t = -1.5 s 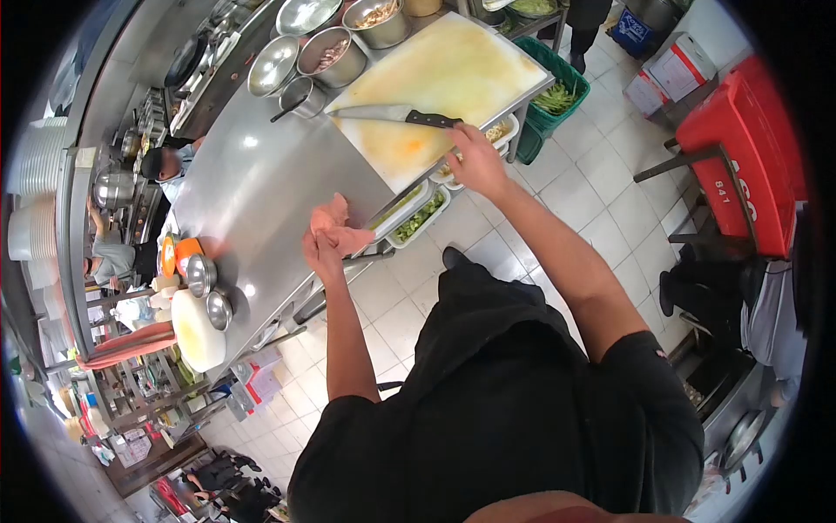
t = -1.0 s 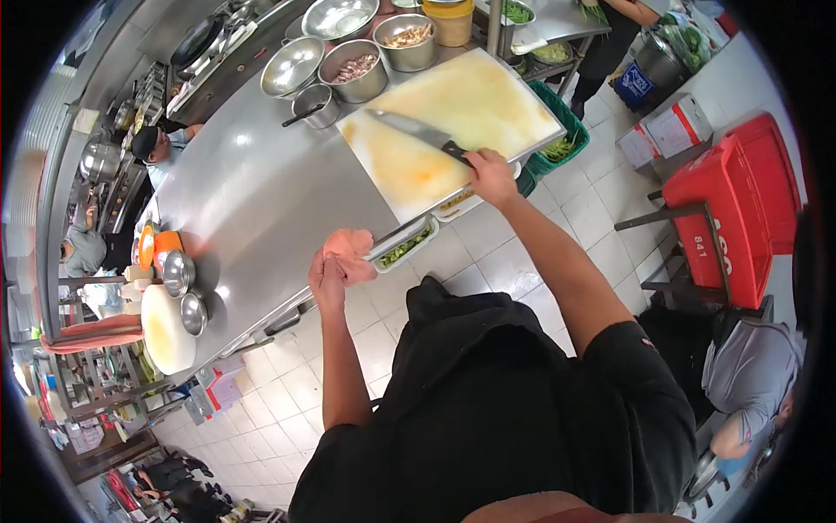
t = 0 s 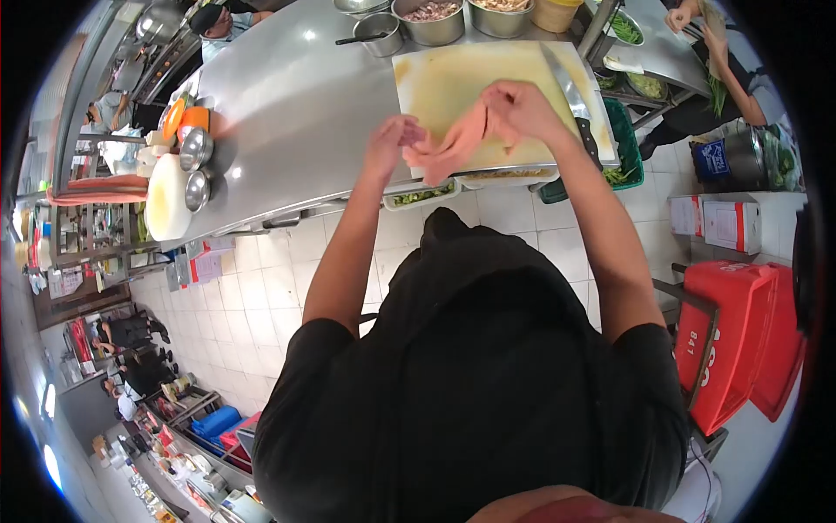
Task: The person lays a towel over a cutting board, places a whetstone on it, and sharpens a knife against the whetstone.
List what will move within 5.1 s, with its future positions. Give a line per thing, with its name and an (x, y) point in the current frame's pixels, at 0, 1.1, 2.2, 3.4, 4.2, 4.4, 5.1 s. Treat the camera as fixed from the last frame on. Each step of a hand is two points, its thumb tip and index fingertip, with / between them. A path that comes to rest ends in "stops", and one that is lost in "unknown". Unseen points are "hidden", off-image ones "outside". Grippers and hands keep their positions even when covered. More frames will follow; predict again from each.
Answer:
salmon-pink towel: (457, 141) (481, 116) (506, 138) (473, 91) (487, 104) (488, 104) (480, 102)
left hand: (400, 119)/(416, 121) (456, 139)/(453, 131) (383, 105)/(395, 104) (452, 93)/(446, 69) (488, 97)/(473, 77) stops
right hand: (486, 100)/(483, 98) (468, 112)/(460, 112) (639, 129)/(630, 122) (506, 145)/(498, 128) (733, 101)/(703, 83) (725, 99)/(695, 86) (726, 104)/(700, 93)

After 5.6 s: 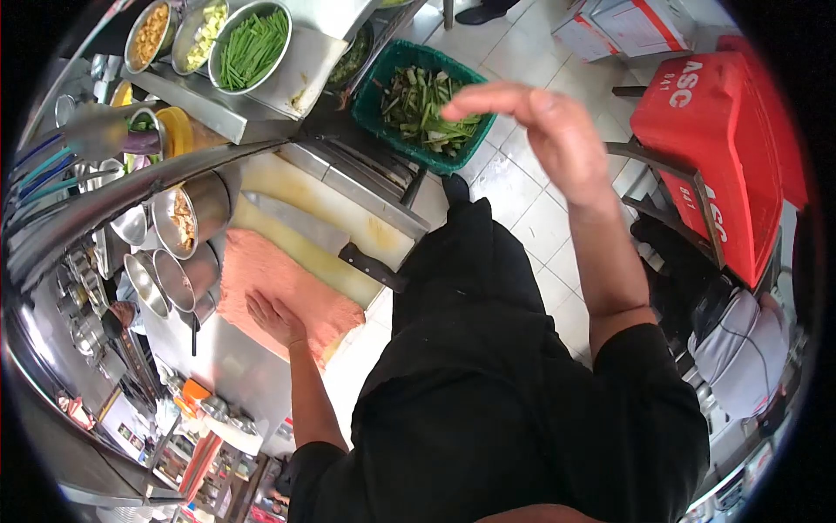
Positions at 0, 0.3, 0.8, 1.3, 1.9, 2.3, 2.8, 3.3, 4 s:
left hand: (275, 296)/(253, 288) (275, 296)/(251, 288) (303, 313)/(281, 299) (381, 337)/(358, 328) (578, 329)/(573, 313) (628, 287)/(621, 289) (664, 275)/(658, 269) (655, 319)/(647, 308) (654, 316)/(647, 304)
right hand: (533, 91)/(461, 109) (504, 297)/(470, 294) (537, 424)/(517, 408) (608, 442)/(602, 428) (674, 449)/(683, 443) (713, 434)/(716, 428) (745, 434)/(744, 434) (761, 398)/(755, 398) (758, 417)/(760, 414)

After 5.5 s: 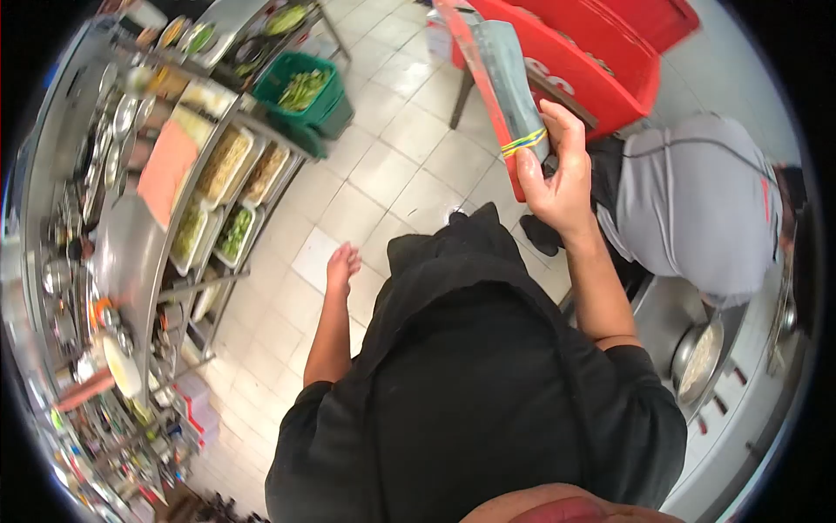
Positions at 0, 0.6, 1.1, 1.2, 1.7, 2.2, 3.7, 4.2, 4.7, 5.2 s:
black-handled chef's knife: hidden (198, 110) (198, 110) (198, 110) (198, 110) (193, 110) (178, 129) stops
gray whetstone on red base: (507, 94) (255, 109) (178, 137) (169, 145) (150, 168) stops
left hand: (347, 245)/(350, 243) (272, 203)/(276, 200) (240, 229)/(242, 230) (238, 229)/(239, 231) (186, 218)/(186, 217) (161, 212)/(156, 209) (166, 183)/(162, 184) stops
right hand: (520, 152)/(544, 102) (286, 116)/(282, 100) (193, 137)/(194, 129) (181, 144)/(183, 136) (157, 180)/(159, 167) (201, 120)/(198, 109) (174, 175)/(168, 168) stops

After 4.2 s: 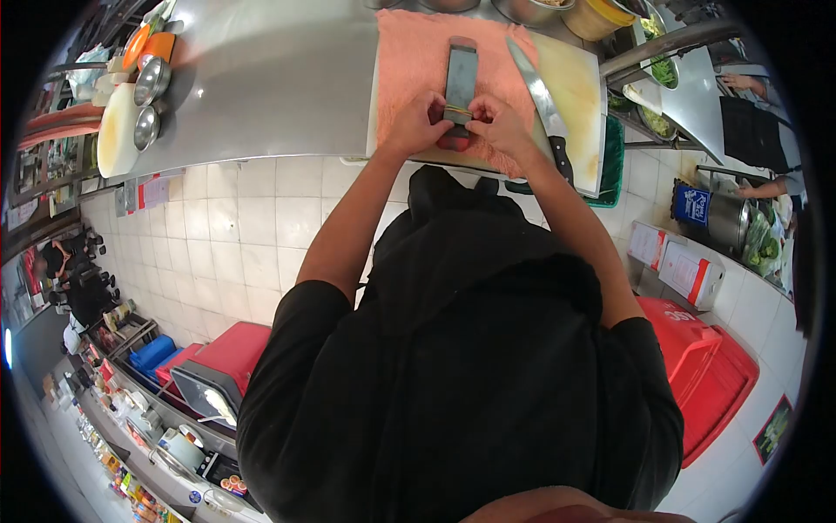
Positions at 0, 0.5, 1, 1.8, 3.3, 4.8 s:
black-handled chef's knife: (546, 107) (546, 107) (546, 107) (546, 107) (501, 117) (507, 137)
left hand: (451, 124)/(443, 108) (447, 125)/(439, 114) (449, 123)/(439, 112) (449, 125)/(439, 111) (460, 94)/(460, 76) (466, 113)/(470, 96)
right hand: (464, 126)/(466, 111) (465, 128)/(461, 112) (463, 127)/(462, 114) (464, 127)/(460, 114) (523, 164)/(525, 144) (528, 189)/(532, 169)

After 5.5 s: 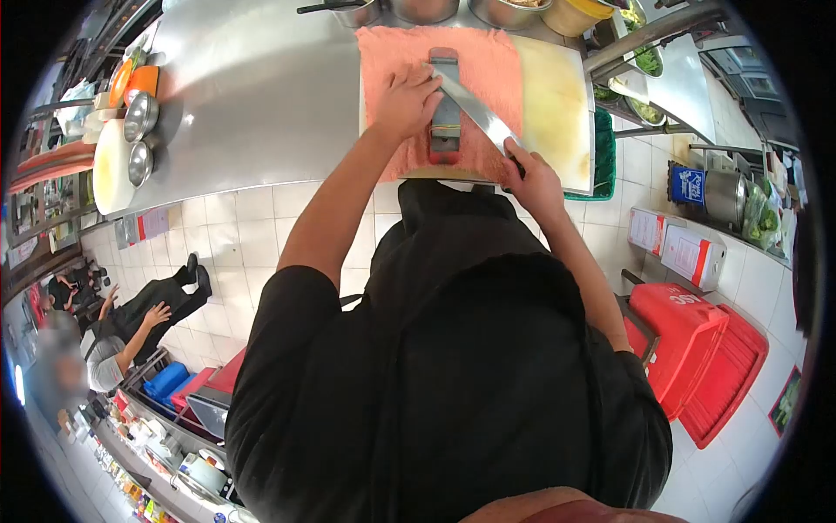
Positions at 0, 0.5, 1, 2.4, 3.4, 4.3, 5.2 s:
black-handled chef's knife: (486, 122) (476, 107) (481, 134) (531, 181) (481, 139) (476, 118) (446, 79)
left hand: (437, 95)/(439, 78) (427, 84)/(428, 68) (436, 117)/(437, 103) (413, 127)/(411, 111) (429, 133)/(429, 109) (416, 108)/(417, 93) (388, 74)/(386, 60)
right hand: (508, 162)/(509, 144) (496, 146)/(498, 126) (511, 174)/(513, 153) (533, 222)/(537, 202) (511, 181)/(514, 166) (506, 158)/(509, 135) (476, 109)/(478, 89)

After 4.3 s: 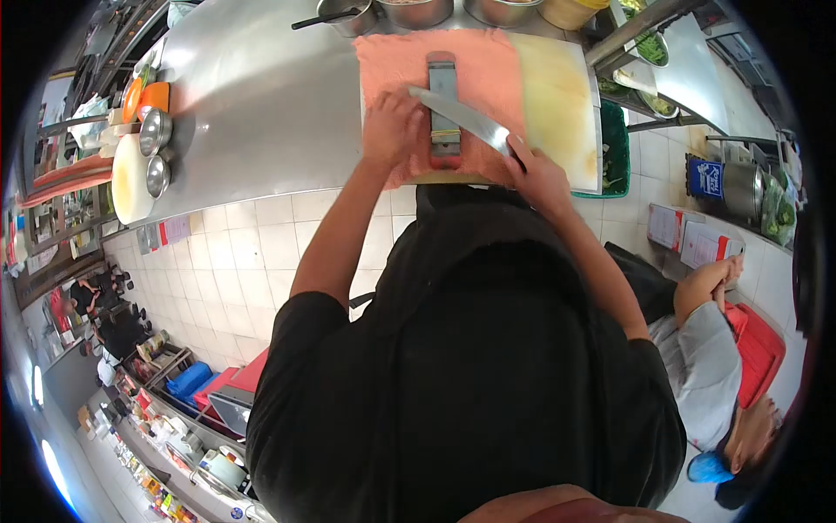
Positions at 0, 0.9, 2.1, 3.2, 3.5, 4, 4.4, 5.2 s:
black-handled chef's knife: (475, 123) (444, 85) (460, 91) (470, 100) (506, 151) (501, 134) (501, 133) (464, 97)
left hand: (416, 116)/(416, 101) (387, 84)/(384, 69) (401, 92)/(395, 82) (410, 91)/(406, 79) (448, 134)/(448, 116) (449, 118)/(448, 101) (448, 116)/(446, 102) (410, 93)/(407, 80)
right hand: (509, 161)/(511, 138) (475, 114)/(477, 93) (492, 124)/(494, 97) (502, 133)/(504, 112) (534, 190)/(537, 163) (531, 179)/(533, 154) (531, 175)/(533, 149) (496, 131)/(496, 111)

